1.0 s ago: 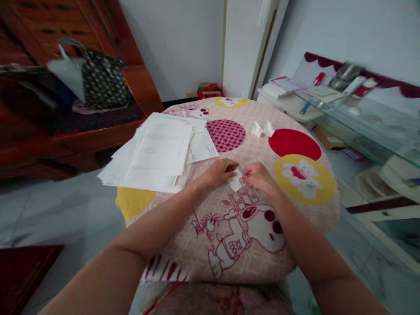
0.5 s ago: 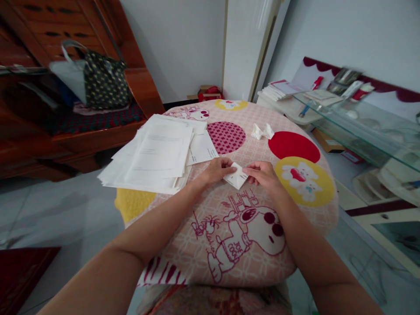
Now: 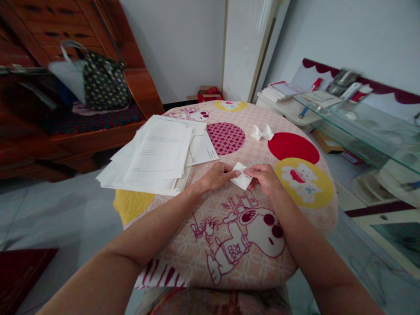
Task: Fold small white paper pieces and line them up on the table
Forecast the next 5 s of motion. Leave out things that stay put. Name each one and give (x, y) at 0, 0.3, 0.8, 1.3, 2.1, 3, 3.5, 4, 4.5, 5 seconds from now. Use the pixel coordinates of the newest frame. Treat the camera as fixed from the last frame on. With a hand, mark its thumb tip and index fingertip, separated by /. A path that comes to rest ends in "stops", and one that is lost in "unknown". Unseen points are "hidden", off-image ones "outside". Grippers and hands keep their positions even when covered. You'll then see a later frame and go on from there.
small white folded paper: (241, 177) (242, 175) (237, 183) (242, 167) (236, 181) stops
left hand: (240, 174)/(226, 181) (243, 172)/(224, 181) (238, 173)/(234, 176) (235, 168)/(233, 169) (228, 185)/(230, 186) (228, 181)/(228, 186) (227, 181)/(225, 184) (227, 180)/(225, 184) (226, 179)/(228, 179) (229, 181)/(236, 186)
right hand: (243, 171)/(248, 177) (244, 170)/(248, 176) (239, 178)/(241, 180) (243, 169)/(243, 170) (238, 187)/(239, 192) (244, 185)/(246, 190) (244, 182)/(248, 187) (244, 181)/(247, 185) (243, 181)/(246, 183) (239, 184)/(244, 182)

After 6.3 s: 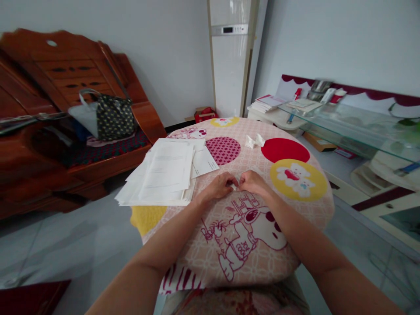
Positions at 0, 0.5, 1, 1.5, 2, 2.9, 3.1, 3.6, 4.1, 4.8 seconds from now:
small white folded paper: (236, 185) (235, 183) (238, 180) (235, 172) (237, 171) (234, 170) (232, 170) (231, 172) stops
left hand: (230, 189)/(237, 187) (231, 187)/(235, 181) (232, 182)/(232, 182) (235, 174)/(229, 183) (234, 170)/(232, 173) (237, 173)/(236, 170) (232, 165)/(234, 171) (230, 166)/(234, 171) stops
right hand: (239, 189)/(241, 188) (239, 190)/(241, 189) (240, 173)/(244, 178) (234, 177)/(242, 182) (237, 179)/(238, 177) (236, 175)/(238, 181) (235, 176)/(236, 181) (235, 177)/(235, 182) (235, 177)/(234, 181) (235, 178)/(238, 185)

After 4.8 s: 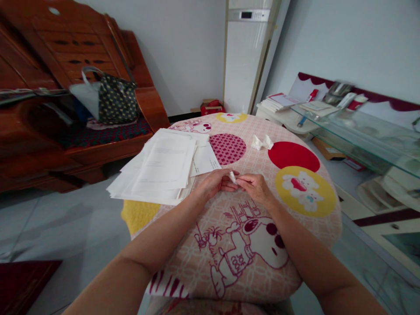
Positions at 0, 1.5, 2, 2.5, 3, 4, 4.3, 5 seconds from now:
small white folded paper: (232, 177) (234, 178) (235, 180) (235, 184) (236, 185) (237, 177) (235, 178) (237, 175)
left hand: (232, 170)/(239, 174) (236, 169)/(238, 171) (238, 173)/(235, 178) (238, 176)/(235, 178) (240, 176)/(241, 173) (240, 174)/(238, 177) (235, 169)/(227, 181) (237, 167)/(228, 181)
right hand: (237, 181)/(239, 189) (241, 179)/(237, 180) (242, 179)/(241, 187) stops

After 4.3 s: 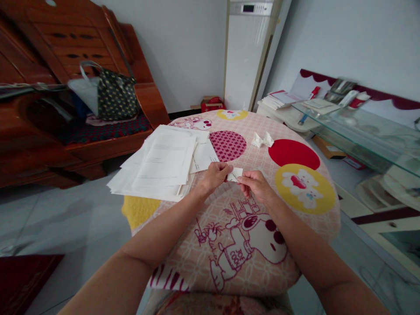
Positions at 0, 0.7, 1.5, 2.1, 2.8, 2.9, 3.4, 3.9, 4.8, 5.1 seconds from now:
left hand: (235, 166)/(227, 178) (237, 164)/(228, 178) (238, 169)/(230, 175) (231, 181)/(238, 173) (232, 187)/(234, 185) (234, 186)/(234, 186) (231, 180)/(231, 184) (231, 179)/(227, 183) stops
right hand: (237, 179)/(240, 185) (238, 176)/(241, 183) (236, 181)/(238, 188) (240, 179)/(245, 187) (241, 189)/(241, 190) (241, 188)/(242, 191) (241, 180)/(242, 184) stops

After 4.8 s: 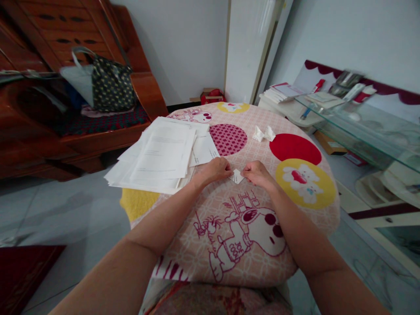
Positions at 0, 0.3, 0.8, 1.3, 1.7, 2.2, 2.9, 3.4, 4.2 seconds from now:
small white folded paper: (237, 177) (237, 177) (237, 177) (239, 174) (238, 174) (242, 172) (242, 177) (241, 166) (238, 171)
left hand: (230, 172)/(228, 175) (229, 172)/(226, 174) (234, 173)/(231, 174) (238, 169)/(233, 172) (237, 170)/(233, 171) (239, 174)/(239, 177) (242, 176)/(237, 179) (239, 169)/(235, 168) (232, 171)/(235, 173)

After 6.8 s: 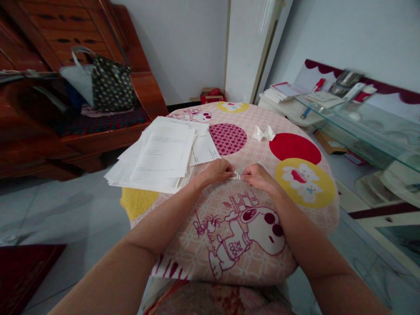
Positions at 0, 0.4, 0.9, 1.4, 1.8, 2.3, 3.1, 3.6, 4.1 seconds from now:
left hand: (232, 174)/(228, 179) (232, 175)/(225, 178) (230, 174)/(227, 176) (231, 175)/(227, 175) (230, 175)/(230, 176) (239, 173)/(234, 178) (238, 186)/(233, 187) (238, 176)/(235, 179) (242, 174)/(237, 180)

